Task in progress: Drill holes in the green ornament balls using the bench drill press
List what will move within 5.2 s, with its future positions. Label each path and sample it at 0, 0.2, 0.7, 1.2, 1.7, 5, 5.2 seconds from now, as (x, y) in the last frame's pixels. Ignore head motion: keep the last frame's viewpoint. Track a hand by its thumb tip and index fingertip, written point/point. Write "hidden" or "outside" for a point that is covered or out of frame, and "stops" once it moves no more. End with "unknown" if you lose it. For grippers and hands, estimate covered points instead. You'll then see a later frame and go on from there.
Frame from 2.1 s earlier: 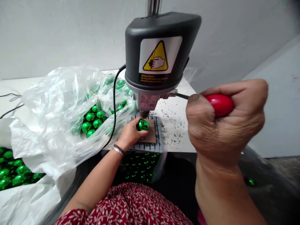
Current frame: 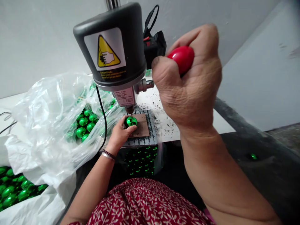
drill press lever with red knob: (181, 60) (181, 61) (182, 73) (181, 90) (177, 105) (187, 66) (184, 67)
green ornament ball: hidden hidden hidden hidden hidden (85, 123) (101, 130)
left hand: (135, 126)/(131, 117) (137, 128)/(133, 116) (139, 128)/(135, 118) (138, 129)/(134, 118) (139, 129)/(135, 118) (87, 126)/(88, 121) (96, 133)/(102, 125)
right hand: (161, 61)/(175, 58) (160, 61)/(174, 61) (160, 72)/(170, 76) (160, 85)/(169, 90) (158, 98)/(166, 102) (167, 65)/(166, 58) (164, 65)/(166, 65)

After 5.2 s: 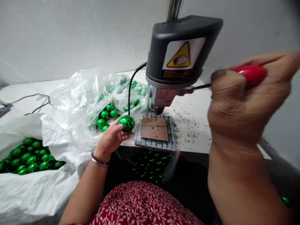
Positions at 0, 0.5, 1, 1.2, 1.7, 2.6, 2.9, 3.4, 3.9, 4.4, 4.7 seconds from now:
drill press lever with red knob: (249, 76) (246, 76) (249, 75) (250, 75) (249, 76) (240, 98) (235, 105) (221, 119) (250, 65) (252, 66) (253, 68)
green ornament ball: (126, 124) (147, 126) (153, 124) (153, 124) (154, 125) (156, 125) (156, 126) (156, 125) (154, 128) (151, 179) hidden
left hand: (124, 125)/(126, 119) (146, 126)/(145, 120) (157, 126)/(152, 120) (157, 127)/(154, 121) (158, 131)/(155, 119) (159, 132)/(156, 119) (159, 133)/(156, 121) (159, 133)/(156, 120) (157, 136)/(156, 122) (136, 139)/(139, 129) (106, 126)/(106, 126)
right hand: (224, 71)/(225, 72) (222, 72)/(229, 73) (226, 70)/(237, 72) (224, 70)/(239, 73) (224, 72)/(235, 73) (217, 89)/(225, 92) (213, 97)/(220, 101) (201, 111)/(208, 114) (229, 60)/(226, 67) (228, 60)/(240, 78) (229, 69)/(240, 83)

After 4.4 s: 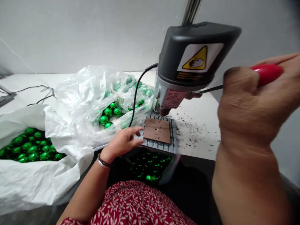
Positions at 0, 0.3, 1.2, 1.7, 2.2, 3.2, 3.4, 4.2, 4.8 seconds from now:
drill press lever with red knob: (266, 74) (266, 76) (263, 74) (263, 74) (264, 74) (259, 99) (253, 107) (231, 125) (238, 119)
green ornament ball: (108, 126) (109, 125) (144, 126) (153, 124) (157, 125) stops
left hand: (139, 138)/(141, 128) (108, 122)/(108, 122) (147, 125)/(142, 119) (156, 126)/(153, 120) (159, 131)/(157, 119) (162, 133)/(159, 123) stops
right hand: (242, 67)/(252, 85) (242, 75)/(252, 90) (239, 69)/(244, 73) (234, 69)/(254, 71) (232, 70)/(256, 72) (230, 93)/(234, 97) (226, 101)/(233, 104) (211, 115)/(216, 117) (215, 105)/(222, 109)

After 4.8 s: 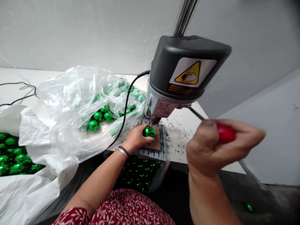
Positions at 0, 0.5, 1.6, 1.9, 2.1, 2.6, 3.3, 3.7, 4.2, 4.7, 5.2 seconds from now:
drill press lever with red knob: (224, 133) (247, 93) (239, 90) (244, 95) (248, 98) (243, 98) (247, 98) (248, 99) (243, 115) (232, 126) (222, 134)
green ornament ball: (149, 133) (145, 148) hidden hidden hidden hidden hidden hidden hidden hidden hidden
green ornament ball: (94, 126) (94, 126) (94, 125) (99, 124) (100, 118) (139, 128) (146, 131) (149, 132) stops
left hand: (152, 140)/(151, 129) (147, 157)/(149, 138) (93, 122)/(94, 120) (103, 125)/(99, 122) (106, 120)/(104, 115) (144, 128)/(141, 125) (147, 137)/(147, 124) (151, 138)/(149, 124) (152, 138)/(150, 127) stops
right hand: (204, 118)/(210, 122) (219, 84)/(226, 90) (216, 92)/(223, 102) unknown

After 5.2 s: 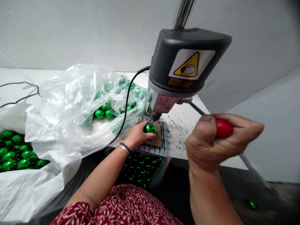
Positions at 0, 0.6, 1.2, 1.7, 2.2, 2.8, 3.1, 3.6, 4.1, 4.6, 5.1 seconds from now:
drill press lever with red knob: (222, 128) (246, 91) (247, 92) (250, 93) (245, 93) (242, 93) (241, 94) (242, 94) (242, 93) (244, 104) (235, 120)
green ornament ball: (99, 114) (99, 114) (99, 114) (105, 116) (104, 112) (124, 122) (137, 130) (143, 126) (149, 128) stops
left hand: (154, 136)/(151, 125) (152, 139)/(149, 126) (113, 120)/(116, 116) (105, 113)/(106, 114) (108, 111)/(107, 111) (125, 119)/(121, 115) (143, 131)/(139, 125) (148, 129)/(144, 122) (152, 135)/(150, 122) (152, 136)/(150, 123) (153, 137)/(151, 125)
right hand: (204, 118)/(208, 120) (221, 86)/(227, 88) (221, 83)/(226, 90) (221, 82)/(226, 86) (215, 84)/(224, 90) (218, 81)/(227, 87) (217, 83)/(225, 87) (219, 83)/(230, 89) (220, 83)/(231, 89) (224, 93)/(224, 100) (210, 111)/(215, 116)

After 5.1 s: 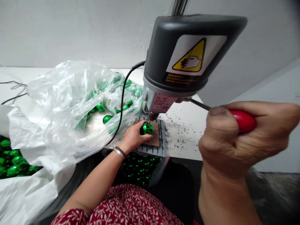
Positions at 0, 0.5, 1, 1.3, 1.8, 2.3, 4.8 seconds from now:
drill press lever with red knob: (241, 121) (221, 134) (207, 141) (261, 86) (265, 79) (264, 80) hidden
green ornament ball: (147, 129) (147, 129) (147, 130) (146, 131) (145, 156) (143, 167) hidden
green ornament ball: (107, 119) (107, 119) (107, 119) (107, 119) (107, 119) (107, 119) (99, 116)
left hand: (150, 137)/(148, 124) (150, 136)/(148, 125) (150, 136)/(148, 124) (149, 138)/(147, 125) (148, 169)/(149, 144) (147, 184)/(147, 153) (104, 116)/(104, 114)
right hand: (212, 112)/(218, 117) (200, 123)/(204, 124) (194, 129)/(198, 129) (230, 78)/(227, 86) (239, 60)/(231, 73) (230, 70)/(230, 77) unknown

